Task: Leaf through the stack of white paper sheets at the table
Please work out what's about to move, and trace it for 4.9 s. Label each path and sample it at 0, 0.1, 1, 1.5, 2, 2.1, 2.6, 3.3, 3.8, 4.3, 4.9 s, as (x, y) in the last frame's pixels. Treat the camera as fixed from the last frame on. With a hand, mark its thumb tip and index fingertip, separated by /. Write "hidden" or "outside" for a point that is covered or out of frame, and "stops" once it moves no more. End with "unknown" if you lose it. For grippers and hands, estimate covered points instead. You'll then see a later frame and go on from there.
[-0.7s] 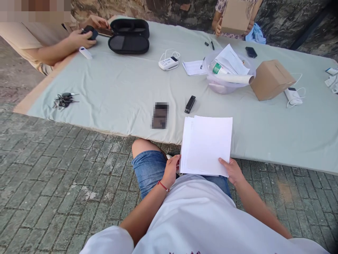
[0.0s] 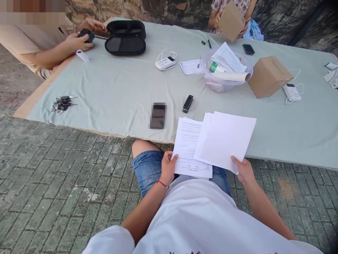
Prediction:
stack of white paper sheets: (212, 143) (216, 143) (213, 142) (207, 143) (201, 146) (202, 145) (209, 144) (202, 144) (207, 143) (199, 145) (207, 142)
left hand: (178, 154)/(174, 155) (177, 154)/(170, 153) (188, 166)/(184, 152) (177, 157)/(178, 151) (179, 154)/(182, 159) (181, 155)/(182, 159) (181, 155)/(176, 160) (176, 153)/(179, 157) (180, 154)/(176, 157) (176, 152)/(180, 159) (178, 153)/(176, 154)
right hand: (231, 157)/(232, 154) (238, 156)/(240, 153) (227, 155)/(227, 151) (222, 156)/(220, 154) (215, 158)/(212, 156) (215, 158)/(212, 156) (228, 156)/(228, 154) (216, 157)/(213, 155) (227, 154)/(227, 152) (213, 158)/(210, 157) (233, 152)/(232, 149)

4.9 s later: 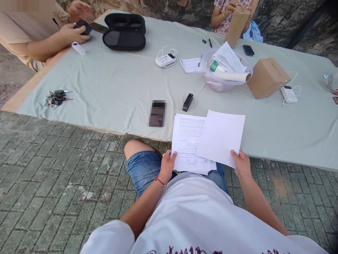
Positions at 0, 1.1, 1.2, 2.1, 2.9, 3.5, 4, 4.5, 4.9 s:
stack of white paper sheets: (206, 141) (192, 144) (192, 144) (194, 146) (195, 140) (204, 118) (208, 112) (209, 107) (199, 142)
left hand: (177, 151)/(175, 152) (171, 146)/(176, 148) (176, 147)/(178, 147) (185, 151)/(186, 152) (186, 147)/(186, 146) (193, 111)/(194, 100) (198, 117)/(197, 106) (196, 110)/(196, 105) (186, 131)/(189, 134)
right hand: (231, 151)/(230, 148) (207, 155)/(207, 158) (208, 155)/(208, 155) (210, 161)/(207, 165) (206, 148)/(203, 147) (217, 127)/(213, 115) (218, 121)/(216, 112) (217, 115)/(214, 110) (213, 145)/(209, 143)

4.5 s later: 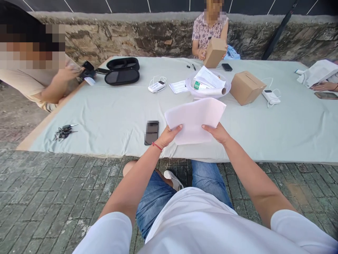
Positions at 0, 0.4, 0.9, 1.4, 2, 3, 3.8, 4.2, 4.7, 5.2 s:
stack of white paper sheets: (194, 122) (193, 155) (198, 164) (199, 166) (199, 166) (196, 164) stops
left hand: (182, 126)/(183, 121) (179, 146)/(183, 148) (188, 152)/(191, 153) (187, 151)/(190, 153) (185, 151)/(189, 154) (182, 155)/(185, 155) (180, 154)/(182, 155) stops
right hand: (202, 127)/(200, 123) (206, 156)/(203, 155) (214, 136)/(210, 134) (192, 137)/(188, 136) (189, 140)/(185, 137) (196, 137)/(194, 137) (206, 136)/(203, 137) (207, 136)/(204, 137) (207, 137)/(207, 140) (208, 138)/(207, 140)

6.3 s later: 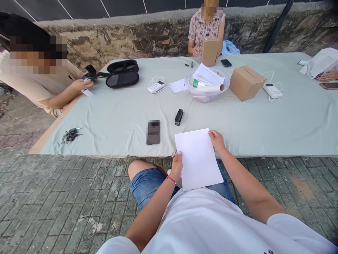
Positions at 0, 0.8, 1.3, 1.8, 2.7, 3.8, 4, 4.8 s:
left hand: (182, 151)/(185, 151) (182, 151)/(186, 151) (182, 151)/(186, 152) (183, 151)/(186, 150) (184, 152)/(188, 152) (187, 164)/(191, 165) stops
right hand: (209, 132)/(207, 135) (210, 132)/(209, 137) (209, 133)/(208, 137) (210, 132)/(209, 129) (192, 132)/(189, 133) (196, 131)/(198, 134) (199, 131)/(200, 134) (207, 128)/(205, 127)

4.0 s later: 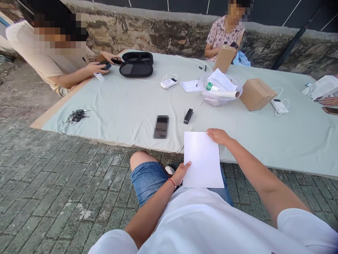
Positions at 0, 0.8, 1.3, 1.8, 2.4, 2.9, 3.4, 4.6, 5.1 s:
left hand: (192, 162)/(194, 164) (192, 162)/(192, 163) (192, 161)/(192, 161) (191, 159)/(193, 160) (191, 159)/(193, 161) (188, 158)/(193, 162) (184, 140)/(184, 139) (185, 140)/(187, 142) (185, 141)/(187, 142)
right hand: (207, 133)/(206, 136) (215, 130)/(212, 130) (216, 141)/(212, 144) (218, 141)/(215, 145) (218, 141)/(215, 145) (215, 142)/(213, 146) (218, 144)/(215, 148) (219, 143)/(216, 148) (220, 138)/(217, 142)

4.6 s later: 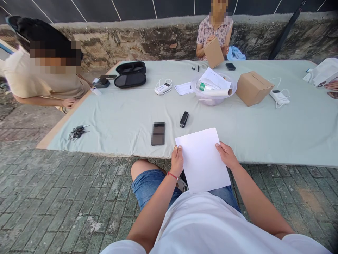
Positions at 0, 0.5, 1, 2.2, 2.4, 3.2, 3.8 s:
left hand: (181, 145)/(184, 147) (181, 146)/(184, 146) (182, 146)/(186, 146) (180, 148)/(185, 147) (179, 148)/(184, 146) (180, 148)/(184, 146) (186, 139)/(187, 143)
right hand: (216, 145)/(215, 150) (217, 139)/(215, 144) (217, 136)/(216, 143) (217, 133)/(216, 137) (218, 133)/(217, 138) (218, 133)/(217, 137) (210, 129)/(206, 125)

